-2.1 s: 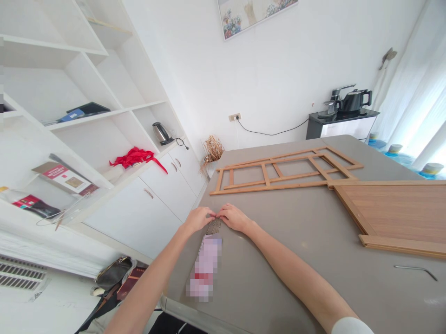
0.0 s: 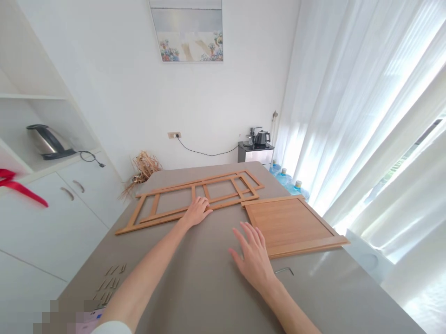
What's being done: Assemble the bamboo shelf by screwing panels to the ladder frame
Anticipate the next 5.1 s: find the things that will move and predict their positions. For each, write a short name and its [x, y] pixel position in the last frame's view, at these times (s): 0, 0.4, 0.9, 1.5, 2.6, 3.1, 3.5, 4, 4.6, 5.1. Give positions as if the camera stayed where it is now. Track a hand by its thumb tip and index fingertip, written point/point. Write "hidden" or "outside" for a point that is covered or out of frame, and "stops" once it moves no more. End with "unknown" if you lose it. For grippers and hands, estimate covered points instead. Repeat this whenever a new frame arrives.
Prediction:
bamboo ladder frame: [194, 198] [201, 190] [206, 189] [206, 188] [210, 190] [211, 191] [210, 190] [211, 189] [171, 200] hidden
left hand: [212, 210]/[209, 209] [219, 199]/[217, 199] [224, 198]/[221, 198] [228, 188]/[223, 189] [229, 199]/[228, 198] [230, 203]/[231, 202] [226, 206]/[222, 195] [212, 203]/[212, 200] [196, 207]/[197, 205] unknown
right hand: [234, 250]/[232, 233] [245, 244]/[246, 232] [245, 242]/[248, 232] [244, 241]/[247, 233] [244, 243]/[248, 234] [244, 243]/[248, 235] [245, 243]/[248, 234] [245, 244]/[248, 234] [247, 238]/[249, 222] [276, 279]/[262, 231]

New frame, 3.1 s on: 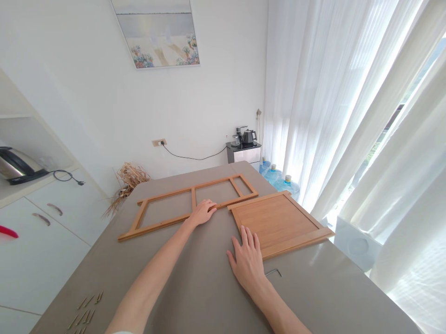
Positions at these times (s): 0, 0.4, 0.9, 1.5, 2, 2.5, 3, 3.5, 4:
bamboo ladder frame: [194, 199] [193, 198] [194, 197] [145, 215] hidden hidden hidden outside outside
left hand: [215, 208]/[217, 207] [212, 212]/[207, 201] [196, 211]/[197, 208] [174, 219]/[176, 216] unknown
right hand: [229, 250]/[234, 240] [230, 250]/[234, 239] [230, 251]/[234, 239] [229, 245]/[232, 228] [235, 300]/[228, 243] unknown

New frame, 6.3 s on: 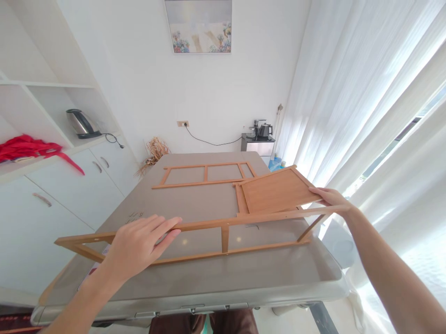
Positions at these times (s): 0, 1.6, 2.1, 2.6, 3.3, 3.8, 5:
bamboo ladder frame: [225, 238] [187, 258] [186, 256] [192, 256] [227, 248] [226, 251] [220, 245]
left hand: [173, 231]/[178, 221] [102, 247]/[114, 240] [106, 246]/[115, 244] [105, 246]/[121, 238] [150, 235]/[153, 222] [195, 240]/[205, 227] [190, 233]/[199, 222]

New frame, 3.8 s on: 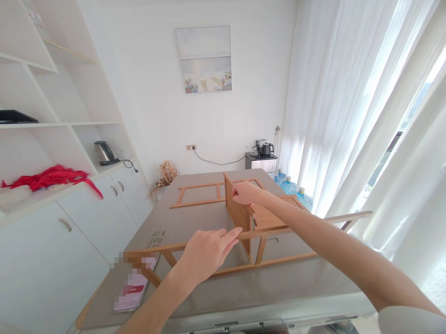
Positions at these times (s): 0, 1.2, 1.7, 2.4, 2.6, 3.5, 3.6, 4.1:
bamboo ladder frame: [261, 250] [255, 245] stops
left hand: [234, 241]/[239, 231] [229, 236]/[232, 228] [228, 236]/[233, 228] [228, 234]/[232, 226] stops
right hand: [239, 200]/[235, 201] [244, 213]/[258, 220] [255, 245]/[257, 229] [253, 236]/[260, 228] stops

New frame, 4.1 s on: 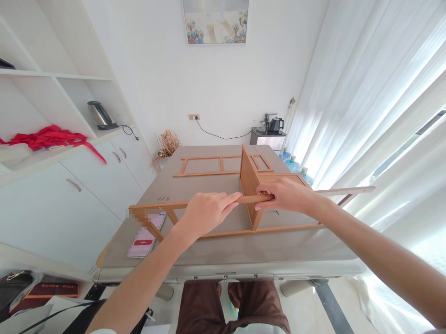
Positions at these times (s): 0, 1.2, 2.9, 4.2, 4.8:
bamboo ladder frame: [259, 216] [255, 216] hidden [262, 217] [266, 210]
bamboo shelf panel: [249, 180] [245, 182] hidden [256, 177] [259, 174]
small dark screw: hidden hidden hidden [246, 203] [271, 199]
left hand: [235, 203]/[239, 196] [234, 202]/[237, 195] [151, 186]/[141, 190] [259, 203]/[269, 203] [265, 204]/[276, 205]

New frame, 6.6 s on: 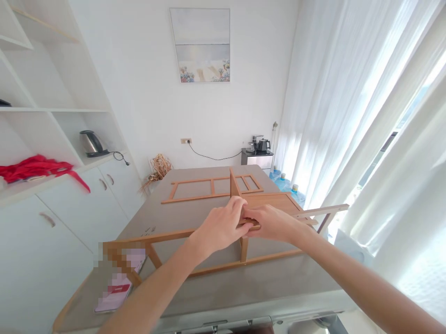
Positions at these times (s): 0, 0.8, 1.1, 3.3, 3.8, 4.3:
bamboo ladder frame: [245, 246] [248, 242] [248, 234] hidden [239, 222] [238, 225]
metal hex key: hidden [268, 231] hidden hidden hidden [278, 207]
left hand: [247, 223]/[246, 212] [250, 225]/[255, 208] [249, 222]/[254, 208] unknown
right hand: [248, 232]/[247, 226] [283, 244]/[279, 243] [274, 237]/[270, 235] unknown

